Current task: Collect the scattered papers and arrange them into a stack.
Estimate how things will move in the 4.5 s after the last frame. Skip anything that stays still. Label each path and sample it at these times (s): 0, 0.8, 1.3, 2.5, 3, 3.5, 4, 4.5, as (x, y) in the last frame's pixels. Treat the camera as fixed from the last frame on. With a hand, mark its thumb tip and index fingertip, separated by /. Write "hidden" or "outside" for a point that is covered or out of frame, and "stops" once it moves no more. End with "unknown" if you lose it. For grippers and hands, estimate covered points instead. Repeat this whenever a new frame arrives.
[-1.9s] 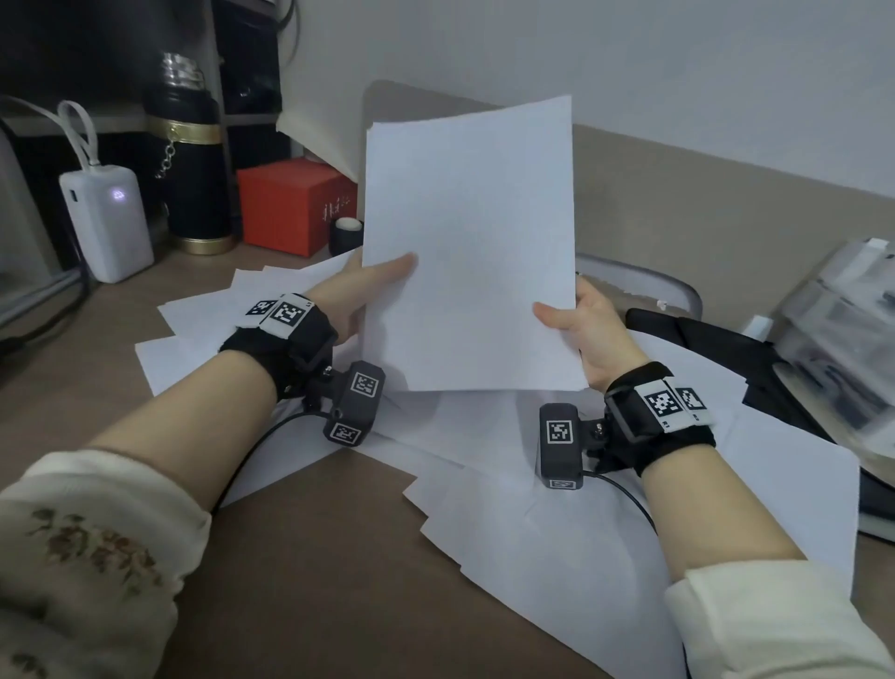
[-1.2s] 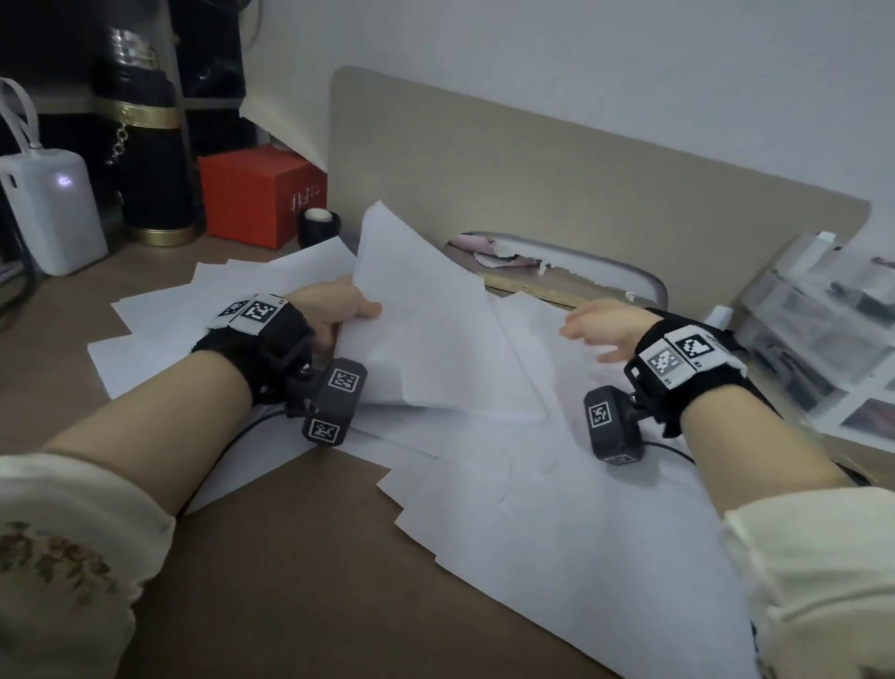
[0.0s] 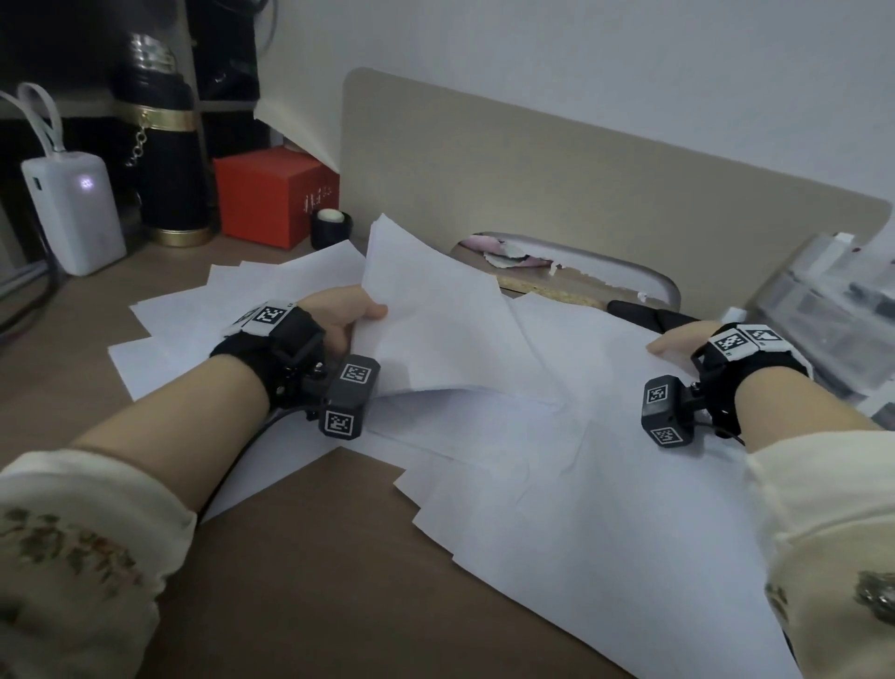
stack of white paper: (441, 322) (444, 284) (441, 270) (469, 329) (474, 241) (478, 330) (477, 346) (500, 300)
white paper sheet: (608, 367) (587, 391) (557, 344) hidden hidden hidden hidden hidden
white paper sheet: (266, 283) (266, 283) (266, 283) (266, 283) (266, 283) (266, 283) (266, 283) (352, 277)
left hand: (383, 314)/(394, 310) (381, 296)/(393, 295) (382, 288)/(393, 288) (406, 312)/(412, 318) (416, 261)/(406, 249) (399, 307)/(419, 303) (398, 299)/(408, 306) (296, 252)/(266, 258)
right hand: (654, 355)/(658, 359) (639, 352)/(649, 348) (626, 325)/(619, 319) (524, 339)/(517, 335) (545, 292)/(545, 269) (542, 333)/(528, 328) (540, 354)/(527, 354) (563, 337)/(552, 322)

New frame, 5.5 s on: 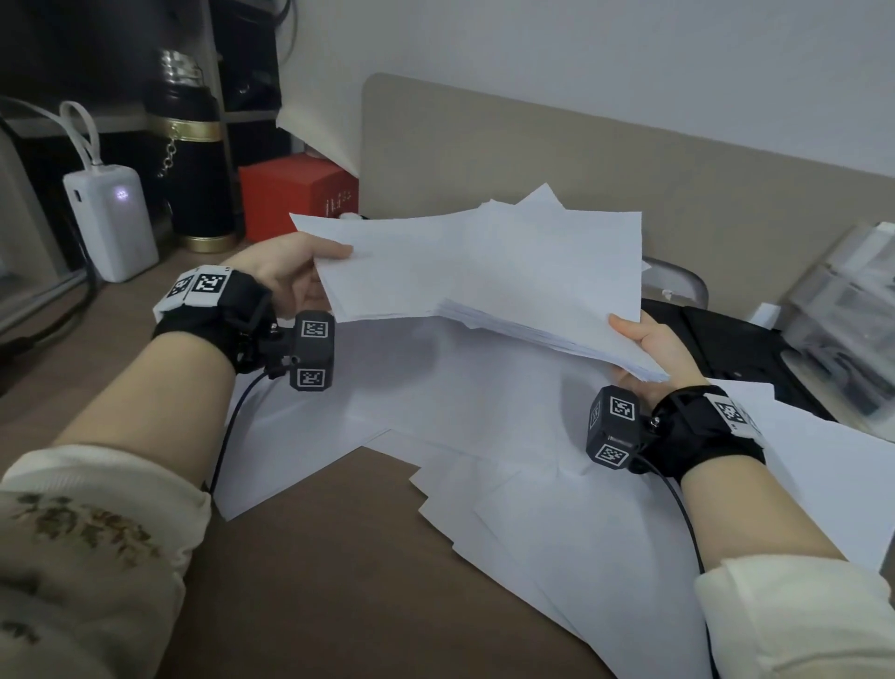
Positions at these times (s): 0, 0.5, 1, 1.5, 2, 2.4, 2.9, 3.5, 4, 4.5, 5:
stack of white paper: (548, 280) (551, 280) (548, 289) (544, 292) (544, 283) (530, 275) (547, 271) (516, 270) (522, 269) (533, 277) (535, 278)
white paper sheet: (399, 263) (356, 194) (290, 165) (311, 164) (484, 245) (507, 255) hidden hidden hidden hidden hidden
white paper sheet: hidden hidden hidden hidden hidden hidden hidden (388, 237) (388, 219) (340, 136) (413, 127)
left hand: (352, 256)/(359, 259) (299, 218)/(316, 223) (245, 205)/(269, 199) (297, 205)/(321, 184) (464, 252)/(491, 265) (508, 309)/(515, 341) (499, 258)/(484, 311) (356, 208)/(372, 242) (312, 225)/(326, 225) (252, 193)/(274, 231) (338, 216)/(345, 203)
right hand: (606, 319)/(601, 299) (607, 315)/(602, 297) (606, 321)/(601, 301) (599, 323)/(588, 304) (574, 307)/(567, 288) (570, 312)/(566, 281) (590, 308)/(592, 292) (590, 305)/(586, 288) (602, 310)/(602, 294) (601, 315)/(602, 299) (597, 315)/(595, 297)

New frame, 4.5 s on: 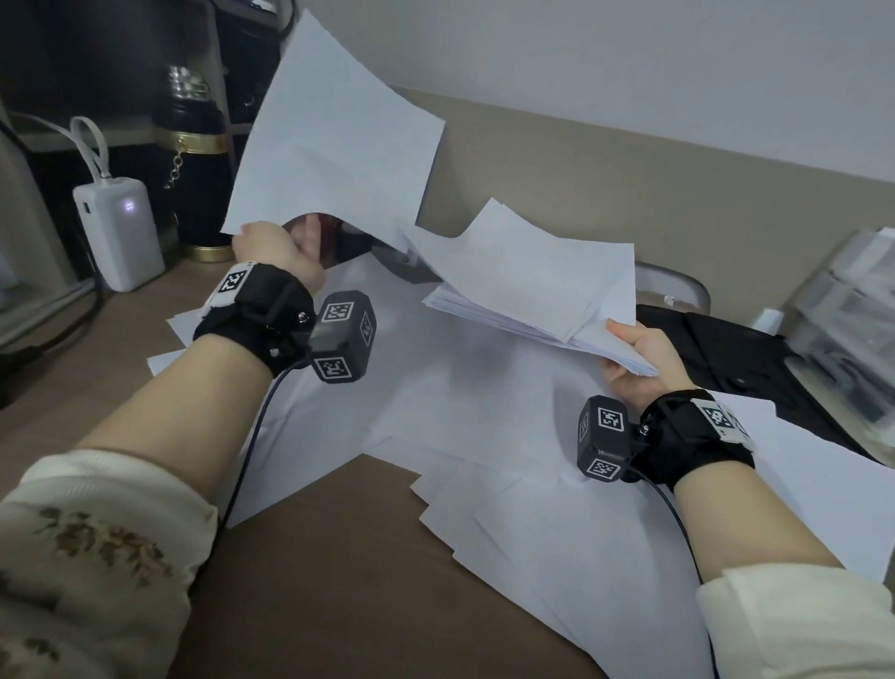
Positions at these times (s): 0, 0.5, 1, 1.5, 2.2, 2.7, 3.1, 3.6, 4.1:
stack of white paper: (534, 284) (536, 286) (536, 299) (534, 291) (508, 288) (524, 289) (504, 317) (505, 223) (511, 196)
white paper sheet: (343, 147) (414, 138) (475, 193) (530, 281) hidden hidden hidden hidden hidden
left hand: (256, 204)/(278, 241) (340, 226)/(347, 213) (399, 224)/(399, 202) (443, 233)/(439, 279) (371, 275)/(376, 281) (408, 241)/(413, 297) (440, 286)/(453, 295) (433, 240)/(435, 212) (437, 186)/(412, 164)
right hand: (602, 322)/(603, 306) (598, 322)/(596, 304) (596, 321)/(589, 307) (617, 319)/(609, 314) (586, 324)/(578, 300) (599, 334)/(601, 326) (601, 296)/(594, 301) (575, 284)/(568, 258) (567, 264)/(581, 230)

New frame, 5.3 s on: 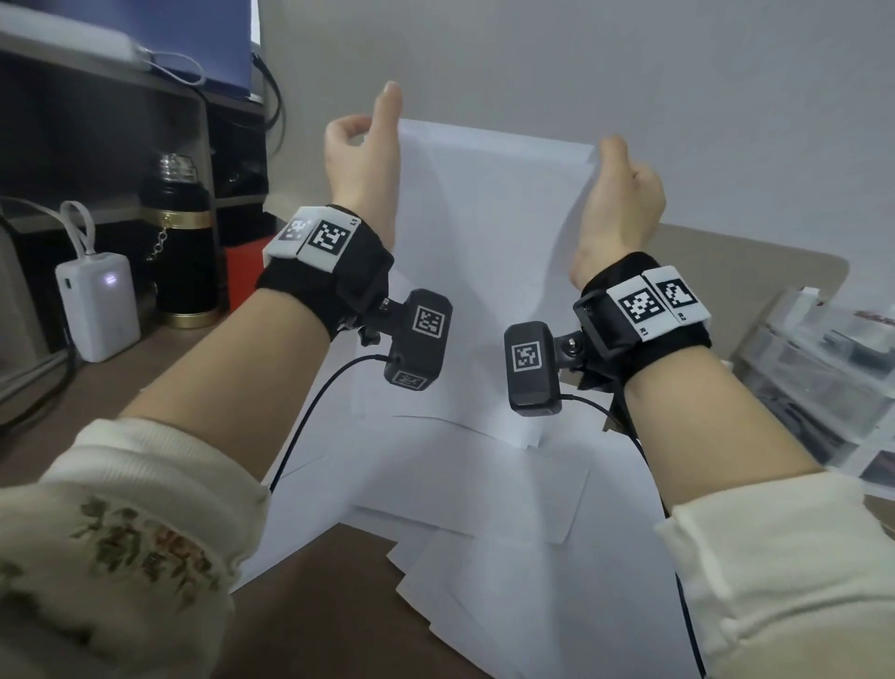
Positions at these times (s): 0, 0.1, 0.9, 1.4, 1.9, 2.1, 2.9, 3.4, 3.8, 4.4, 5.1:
stack of white paper: (478, 277) (479, 281) (472, 286) (474, 278) (471, 283) (471, 284) (399, 344) (416, 406) (419, 404) (435, 412) (447, 426)
white paper sheet: hidden hidden hidden hidden hidden hidden (512, 406) (512, 406) (504, 404) (530, 394) hidden
left hand: (393, 92)/(384, 123) (397, 104)/(385, 130) (443, 207)/(402, 134) (425, 198)/(380, 141) (432, 292)/(420, 266) (436, 308)/(418, 288) (371, 343)/(367, 351) (370, 395)/(364, 397) (370, 392)/(359, 398) (392, 405)/(391, 404) (394, 357)/(387, 388)
right hand: (605, 143)/(606, 176) (600, 165)/(605, 184) (628, 143)/(630, 209) (539, 221)/(556, 216) (511, 282)/(521, 271) (494, 300)/(521, 299) (518, 375)/(520, 387) (519, 387)/(531, 390) (524, 392)/(526, 401) (527, 404)/(526, 403) (508, 422)/(494, 389)

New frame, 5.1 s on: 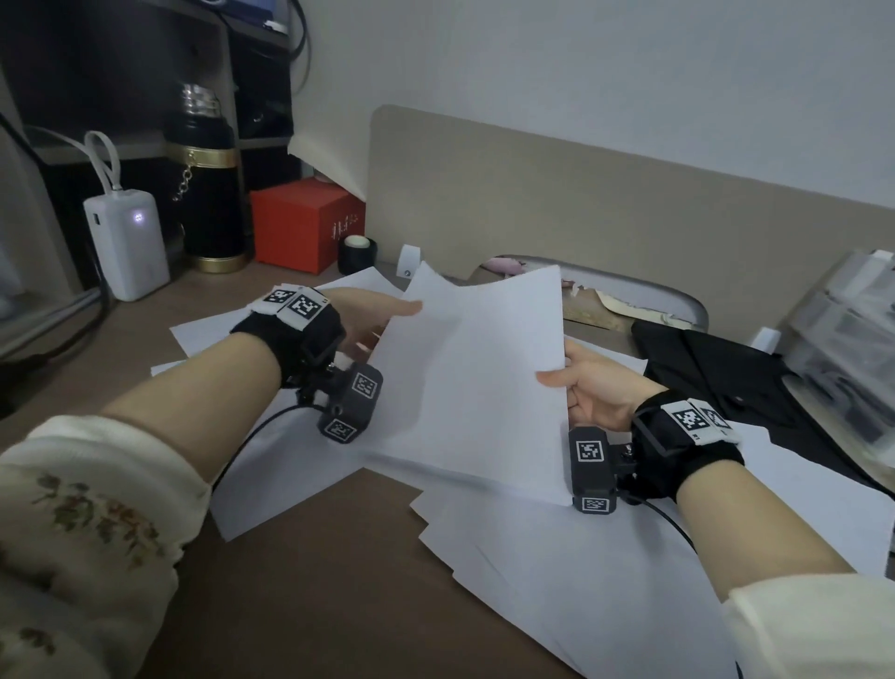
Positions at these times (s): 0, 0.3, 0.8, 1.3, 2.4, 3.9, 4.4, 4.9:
stack of white paper: (473, 381) (477, 366) (505, 322) (523, 320) (491, 366) (491, 334) (513, 170) (498, 213)
white paper sheet: (217, 333) (309, 342) (312, 343) (331, 354) (415, 362) hidden hidden hidden
left hand: (420, 308)/(412, 341) (337, 304)/(308, 296) (296, 338)/(254, 308) (286, 350)/(262, 343) (391, 340)/(367, 356) (415, 296)/(428, 282) (412, 207)/(429, 171) (423, 161)/(394, 134)
right hand: (536, 380)/(522, 346) (539, 375)/(531, 336) (563, 352)/(562, 321) (574, 353)/(578, 325) (552, 373)/(543, 347) (559, 338)/(571, 288) (572, 250)/(592, 194) (557, 224)/(588, 186)

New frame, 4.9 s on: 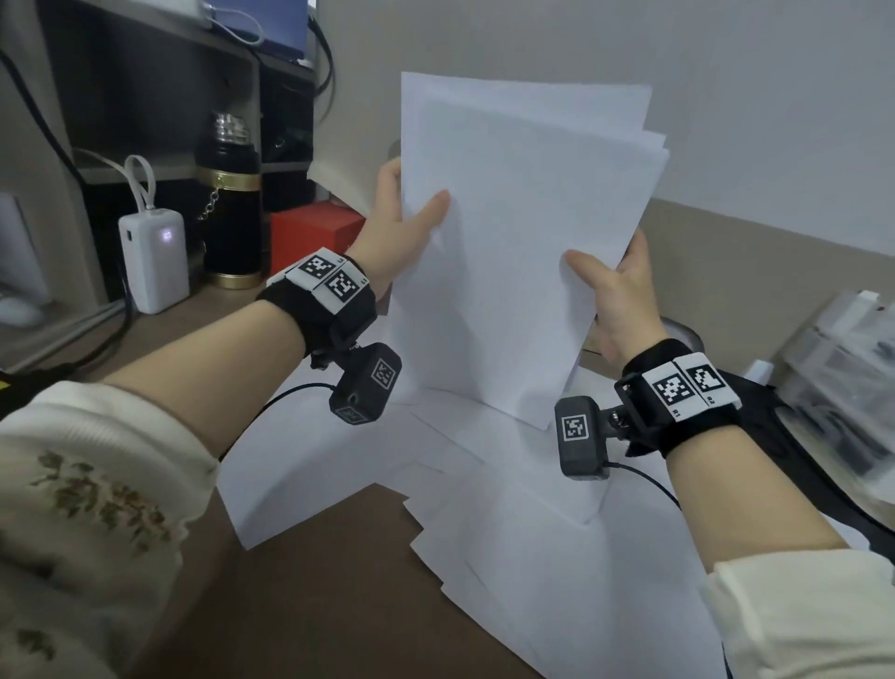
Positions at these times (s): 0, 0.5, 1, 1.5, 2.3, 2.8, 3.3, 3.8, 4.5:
stack of white paper: (510, 245) (513, 254) (510, 257) (504, 272) (480, 354) (436, 290) (434, 293) (433, 268) (432, 282)
white paper sheet: (517, 455) (517, 455) (517, 455) (517, 455) (517, 455) (494, 405) (488, 399) (471, 393) (458, 380)
left hand: (443, 195)/(416, 169) (449, 158)/(418, 135) (459, 243)/(454, 236) (468, 295)/(442, 291) (450, 367)/(443, 370) (423, 310)/(413, 329) (409, 314)/(403, 333) (406, 296)/(414, 305) (406, 305)/(410, 318)
right hand: (565, 257)/(594, 223) (569, 221)/(606, 192) (552, 274)/(557, 254) (551, 284)/(557, 275) (615, 422)/(617, 429) (571, 407)/(571, 410) (558, 407)/(554, 405) (535, 401)/(532, 401) (514, 387)/(500, 377)

